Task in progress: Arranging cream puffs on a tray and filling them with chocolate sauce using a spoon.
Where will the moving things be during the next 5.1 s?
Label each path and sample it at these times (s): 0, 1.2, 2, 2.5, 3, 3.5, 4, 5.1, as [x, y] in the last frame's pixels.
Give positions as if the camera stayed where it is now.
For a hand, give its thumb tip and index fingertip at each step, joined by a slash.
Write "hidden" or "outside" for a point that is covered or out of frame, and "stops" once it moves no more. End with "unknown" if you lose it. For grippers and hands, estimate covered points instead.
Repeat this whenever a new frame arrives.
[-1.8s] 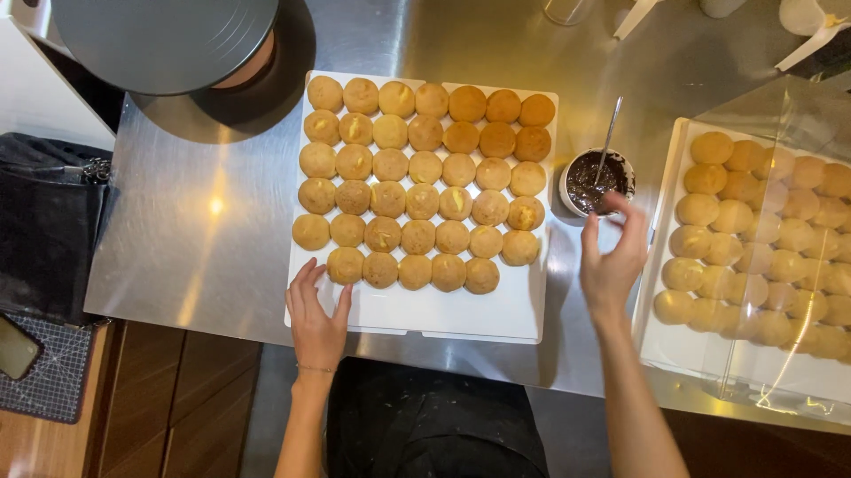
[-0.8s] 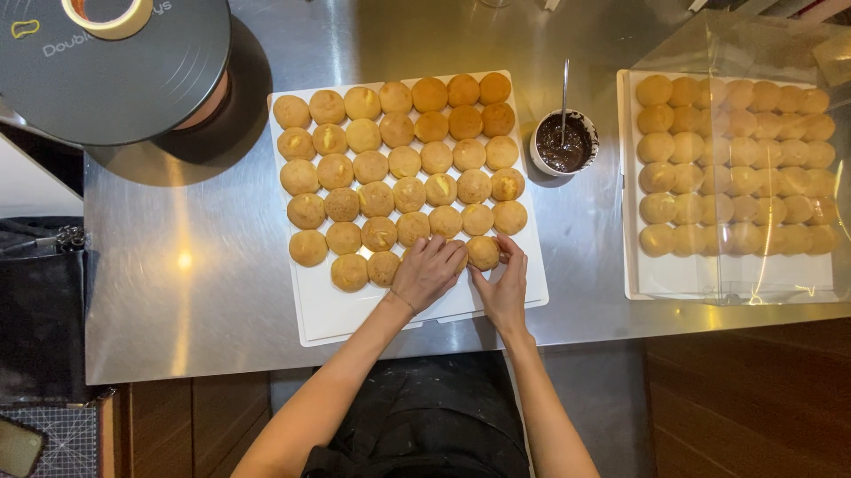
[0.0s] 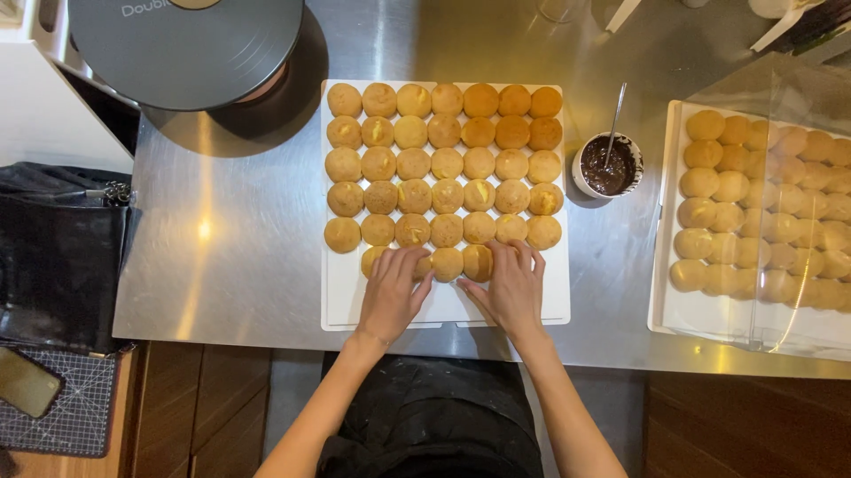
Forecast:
left hand: [430, 273]/[421, 251] [459, 192]/[439, 170] [471, 182]/[452, 166] [517, 201]/[496, 161] [342, 224]/[335, 209] [331, 245]/[310, 221] [357, 280]/[328, 261] [342, 194]/[309, 174]
right hand: [463, 283]/[488, 242] [477, 177]/[489, 171] [574, 177]/[580, 179] [530, 191]/[556, 175] [516, 247]/[554, 211] [498, 240]/[512, 218] [343, 237]/[367, 208] [346, 206]/[362, 175]

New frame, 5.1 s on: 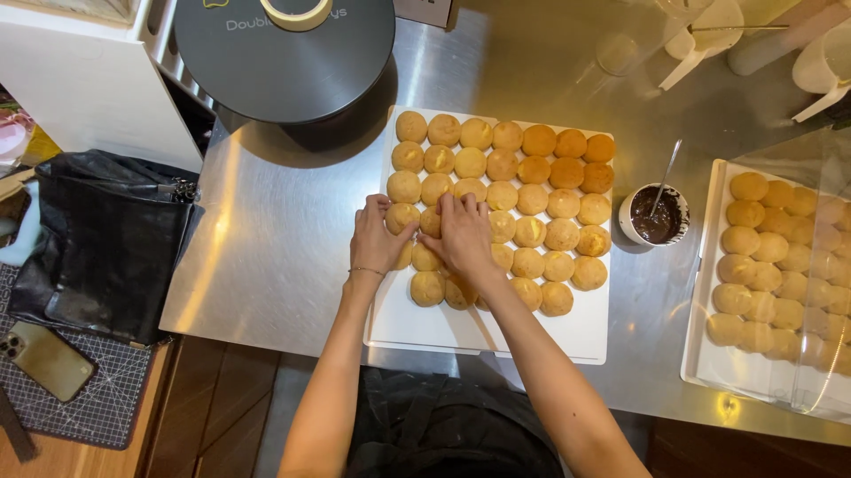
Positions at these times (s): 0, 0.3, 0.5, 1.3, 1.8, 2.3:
left hand: [418, 226]/[389, 205] [418, 226]/[384, 201] [419, 228]/[385, 202] [447, 228]/[428, 210] [431, 225]/[422, 213] [381, 238]/[388, 231]
right hand: [421, 238]/[441, 211] [425, 238]/[441, 207] [428, 238]/[445, 208] [460, 237]/[482, 206] [474, 211]/[473, 201] [469, 214]/[465, 215]

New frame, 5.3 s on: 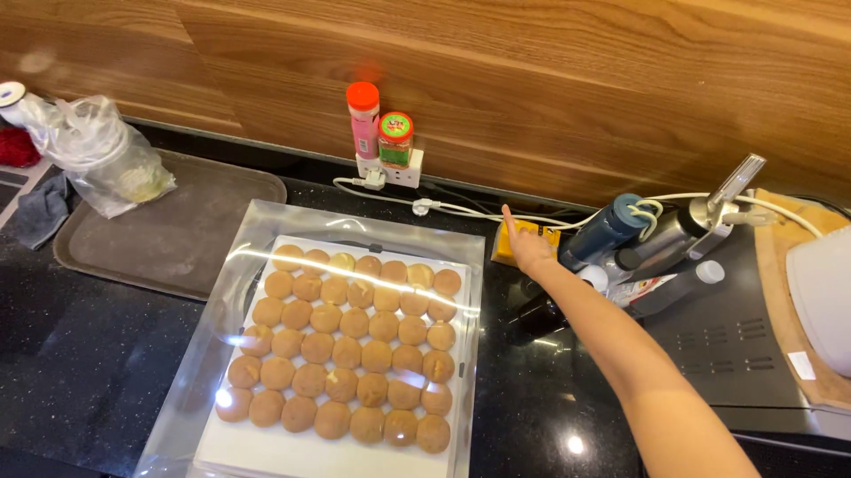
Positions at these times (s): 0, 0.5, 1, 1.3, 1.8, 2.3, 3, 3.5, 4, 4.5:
yellow tissue pack: [521, 243] [498, 228] outside hidden hidden hidden hidden hidden hidden hidden
right hand: [522, 247]/[504, 207] [501, 249]/[500, 216] unknown

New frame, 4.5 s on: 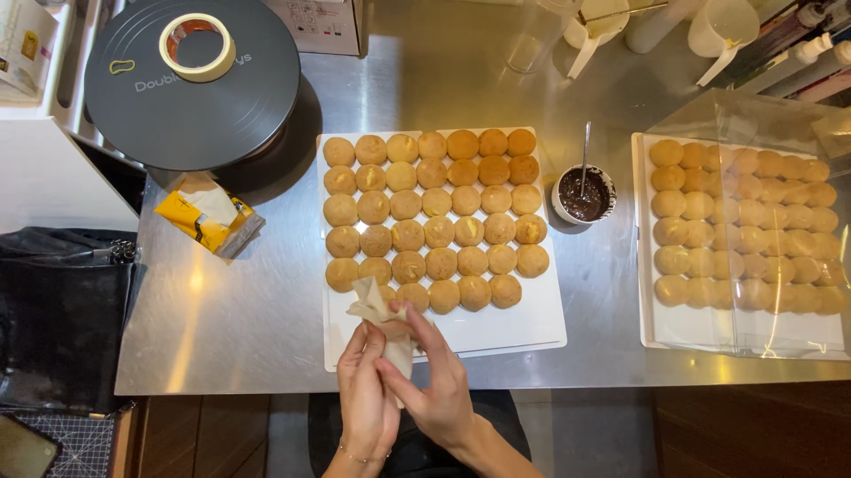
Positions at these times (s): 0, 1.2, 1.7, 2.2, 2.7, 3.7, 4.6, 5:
beige paper tissue: [383, 323] [292, 297] [294, 298] [272, 328] [277, 324] [279, 318] [279, 295] [283, 283]
left hand: [373, 331]/[383, 312] [295, 305]/[288, 291] [298, 312]/[290, 300] [279, 330]/[268, 323] [276, 326]/[268, 318] [278, 320]/[266, 312] [277, 298]/[271, 291] [269, 292]/[265, 286]
right hand: [382, 363]/[416, 298] [474, 194]/[480, 182] [470, 189]/[474, 174] [490, 146]/[486, 136] [480, 151]/[481, 136] [514, 99]/[504, 96] [522, 123]/[513, 120] [478, 160]/[479, 132]

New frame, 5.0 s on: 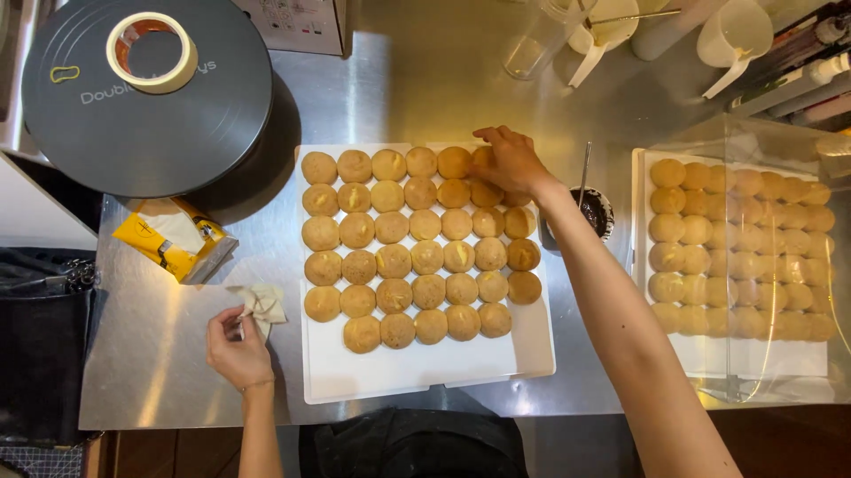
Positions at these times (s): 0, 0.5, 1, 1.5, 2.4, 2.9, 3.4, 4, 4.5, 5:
beige paper tissue: [261, 308] [264, 246] stops
golden cream puff: [455, 162] [456, 130] [510, 147] [624, 326] [410, 317] [383, 323] [473, 127] [471, 136] [438, 129] [466, 144]
left hand: [246, 314]/[241, 309] [234, 277]/[217, 265] [253, 334]/[234, 321] [527, 326]/[502, 289] [410, 310]/[371, 292] [386, 315]/[362, 286] [473, 143]/[450, 109] [464, 117]/[456, 120] [443, 105]/[434, 121] [279, 136]/[300, 136]
right hand: [476, 166]/[478, 133] [443, 148]/[454, 107] [492, 151]/[507, 130] [590, 316]/[601, 297] [503, 323]/[532, 287] [502, 331]/[529, 294] [563, 291]/[565, 274] [601, 242]/[594, 229] [501, 122]/[495, 118] [587, 129]/[576, 118]

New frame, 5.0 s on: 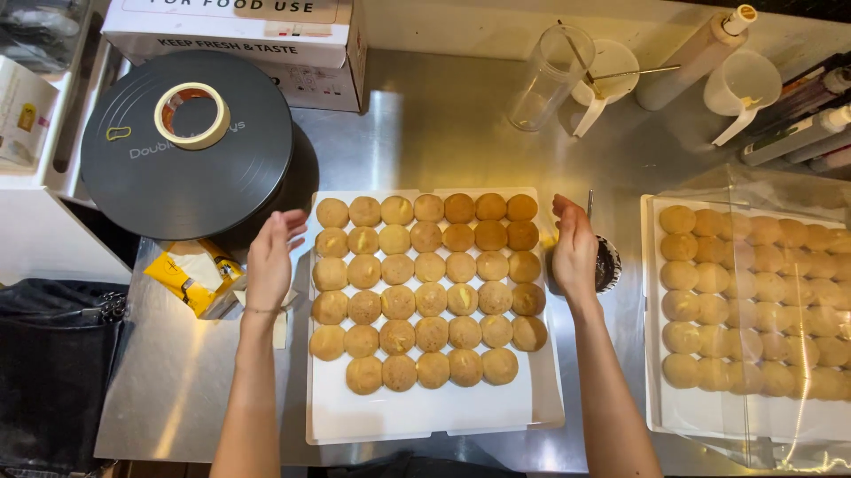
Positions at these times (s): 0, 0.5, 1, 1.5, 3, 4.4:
white square tray: [431, 309] [430, 309] [428, 310] [423, 311] [416, 322] [722, 359]
left hand: [284, 208]/[305, 207] [308, 196]/[312, 195] [297, 209]/[308, 207] [312, 279]/[313, 266] [320, 387]/[315, 366] [846, 418]/[796, 382]
right hand: [569, 201]/[561, 190] [537, 185]/[532, 188] [545, 191]/[545, 185] [603, 424]/[591, 405] [552, 409]/[560, 397] outside

